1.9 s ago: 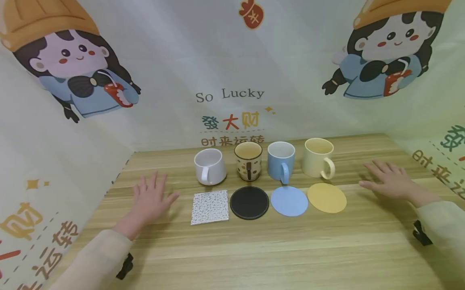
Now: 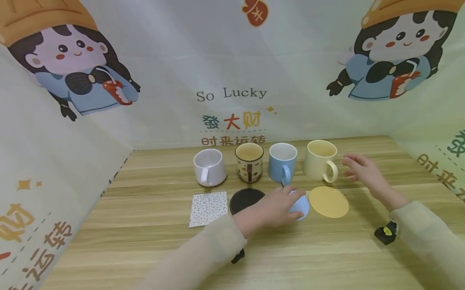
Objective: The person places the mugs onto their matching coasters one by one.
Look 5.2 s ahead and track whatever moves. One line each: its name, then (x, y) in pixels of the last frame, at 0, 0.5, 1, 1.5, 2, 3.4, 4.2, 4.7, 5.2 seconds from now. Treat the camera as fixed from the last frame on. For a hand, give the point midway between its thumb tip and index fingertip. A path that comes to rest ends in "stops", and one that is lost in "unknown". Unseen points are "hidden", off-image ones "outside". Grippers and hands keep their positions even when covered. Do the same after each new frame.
left hand: (293, 198) (305, 208) unknown
right hand: (331, 156) (329, 158) (325, 162) (320, 165) (315, 170) (319, 167) (322, 168) (323, 166) (327, 163)

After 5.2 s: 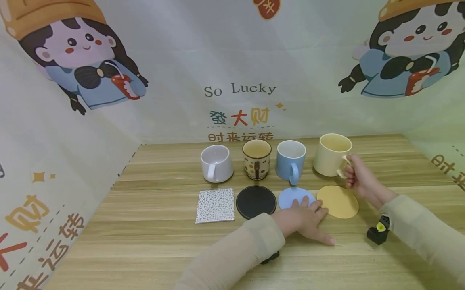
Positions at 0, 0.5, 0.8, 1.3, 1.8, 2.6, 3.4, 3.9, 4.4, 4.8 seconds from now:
yellow mug: (333, 155) (338, 154) (341, 154) (346, 154) (349, 159) (352, 170) (348, 179) (346, 184) stops
right hand: (337, 162) (343, 162) (347, 163) (353, 164) (357, 168) (361, 180) (358, 188) (356, 192) (355, 193) (352, 195)

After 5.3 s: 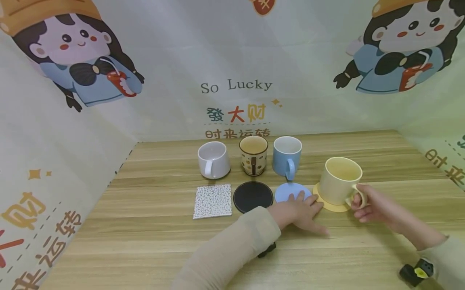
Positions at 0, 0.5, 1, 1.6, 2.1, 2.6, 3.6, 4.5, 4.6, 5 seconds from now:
left hand: (315, 212) (307, 205) unknown
right hand: (342, 191) (351, 167) (338, 150) (310, 150) (285, 164) (281, 164) (278, 167) (280, 166) stops

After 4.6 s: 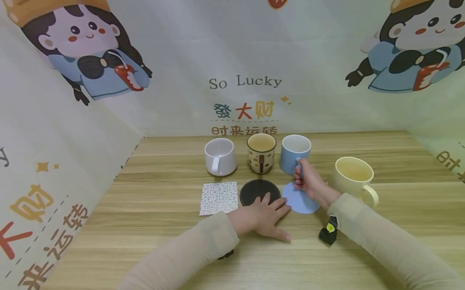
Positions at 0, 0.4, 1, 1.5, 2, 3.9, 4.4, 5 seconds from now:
blue mug: (295, 155) (296, 155) (297, 155) (297, 155) (296, 160) (304, 179) stops
right hand: (289, 165) (291, 165) (294, 164) (296, 165) (297, 169) (310, 188) (308, 191) (307, 196)

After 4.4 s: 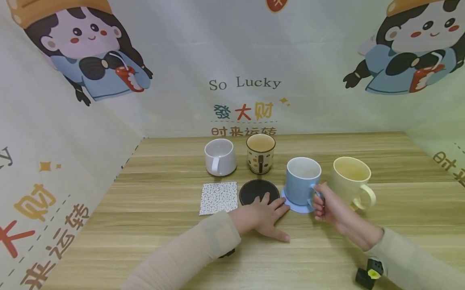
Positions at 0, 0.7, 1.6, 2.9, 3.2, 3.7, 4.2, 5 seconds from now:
right hand: (307, 191) (306, 195) (305, 185) (255, 212) stops

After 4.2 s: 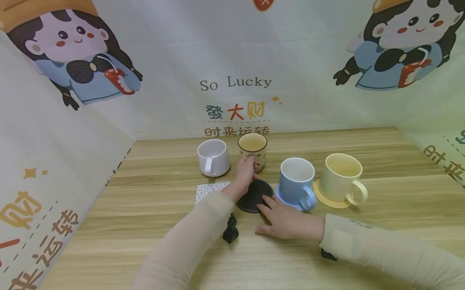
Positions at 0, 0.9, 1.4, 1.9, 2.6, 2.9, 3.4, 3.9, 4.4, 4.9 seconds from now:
beige mug with brown pattern: (252, 153) (244, 156) (243, 158) (248, 162) (250, 170) (250, 171) (252, 173) (252, 175) stops
left hand: (248, 159) (238, 159) (236, 161) (239, 167) (239, 173) (240, 175) (242, 178) (242, 180) (243, 181) (244, 184)

